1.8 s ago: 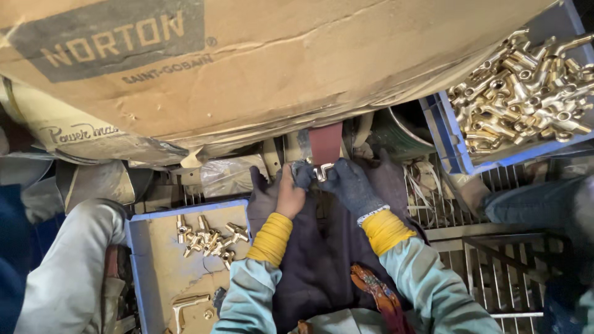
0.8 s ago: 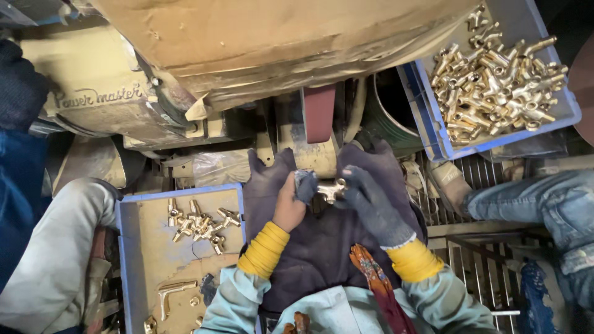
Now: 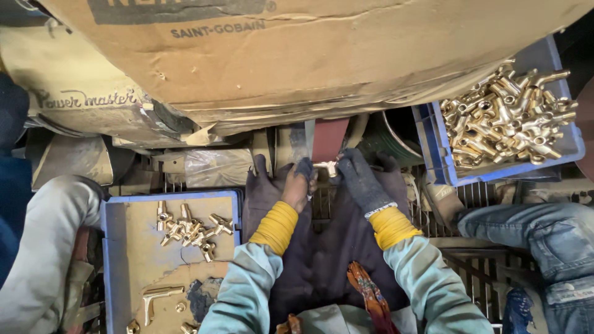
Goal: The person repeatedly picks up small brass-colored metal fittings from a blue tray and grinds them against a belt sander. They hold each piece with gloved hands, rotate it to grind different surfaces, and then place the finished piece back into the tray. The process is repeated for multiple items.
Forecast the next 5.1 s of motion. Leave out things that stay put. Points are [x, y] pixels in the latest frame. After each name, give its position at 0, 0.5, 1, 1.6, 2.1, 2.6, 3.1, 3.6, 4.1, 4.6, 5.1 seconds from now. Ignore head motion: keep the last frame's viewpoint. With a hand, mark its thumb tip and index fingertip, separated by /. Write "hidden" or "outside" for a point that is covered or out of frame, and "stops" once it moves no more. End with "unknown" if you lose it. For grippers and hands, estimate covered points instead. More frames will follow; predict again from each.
brass tap fitting: [326, 168] [327, 165] [350, 229] [340, 190] [330, 165] [328, 163] [328, 223] [188, 240] hidden hidden hidden
left hand: [308, 170]/[310, 162] [311, 170]/[312, 160] [319, 224]/[321, 200] [317, 187]/[323, 177] [316, 171]/[320, 165] [314, 168]/[317, 162] [301, 215]/[310, 208] [199, 237]/[194, 230] [187, 282]/[174, 285] [187, 301]/[176, 305] [223, 248]/[210, 237]
right hand: [341, 160]/[338, 155] [345, 152]/[338, 160] [352, 239]/[354, 203] [351, 198]/[352, 178] [345, 163]/[341, 156] [342, 154]/[335, 160] [337, 233]/[335, 212] [319, 220]/[317, 198] [315, 200]/[315, 183] [309, 204]/[310, 188] [281, 269]/[282, 241]

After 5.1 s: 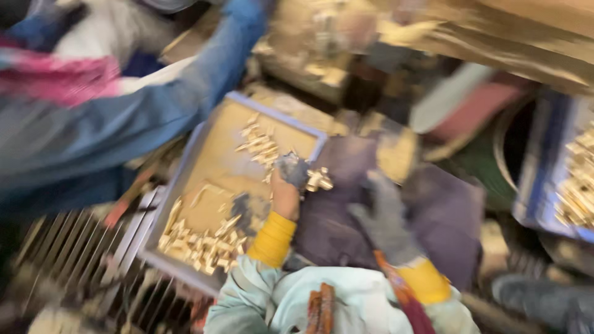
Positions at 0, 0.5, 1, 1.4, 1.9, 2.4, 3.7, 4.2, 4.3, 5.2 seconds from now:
brass tap fitting: [317, 179] [436, 188] [421, 142] [408, 146] [426, 149] [468, 179] [426, 152] [441, 187] [440, 190] [422, 150]
left hand: [300, 172]/[291, 159] [421, 176]/[425, 165] [408, 128]/[413, 114] [393, 131]/[398, 118] [405, 136]/[406, 145] [397, 174]/[402, 155] [416, 144]/[418, 149] [407, 186]/[410, 172] [410, 184]/[411, 175] [403, 140]/[404, 148]
right hand: [354, 204]/[373, 175] [444, 196]/[438, 178] [431, 141]/[419, 138] [430, 144]/[418, 144] [471, 150]/[469, 146] [470, 190]/[495, 159] [430, 158]/[433, 148] [454, 200]/[473, 185] [452, 201]/[465, 183] [448, 146]/[442, 145]

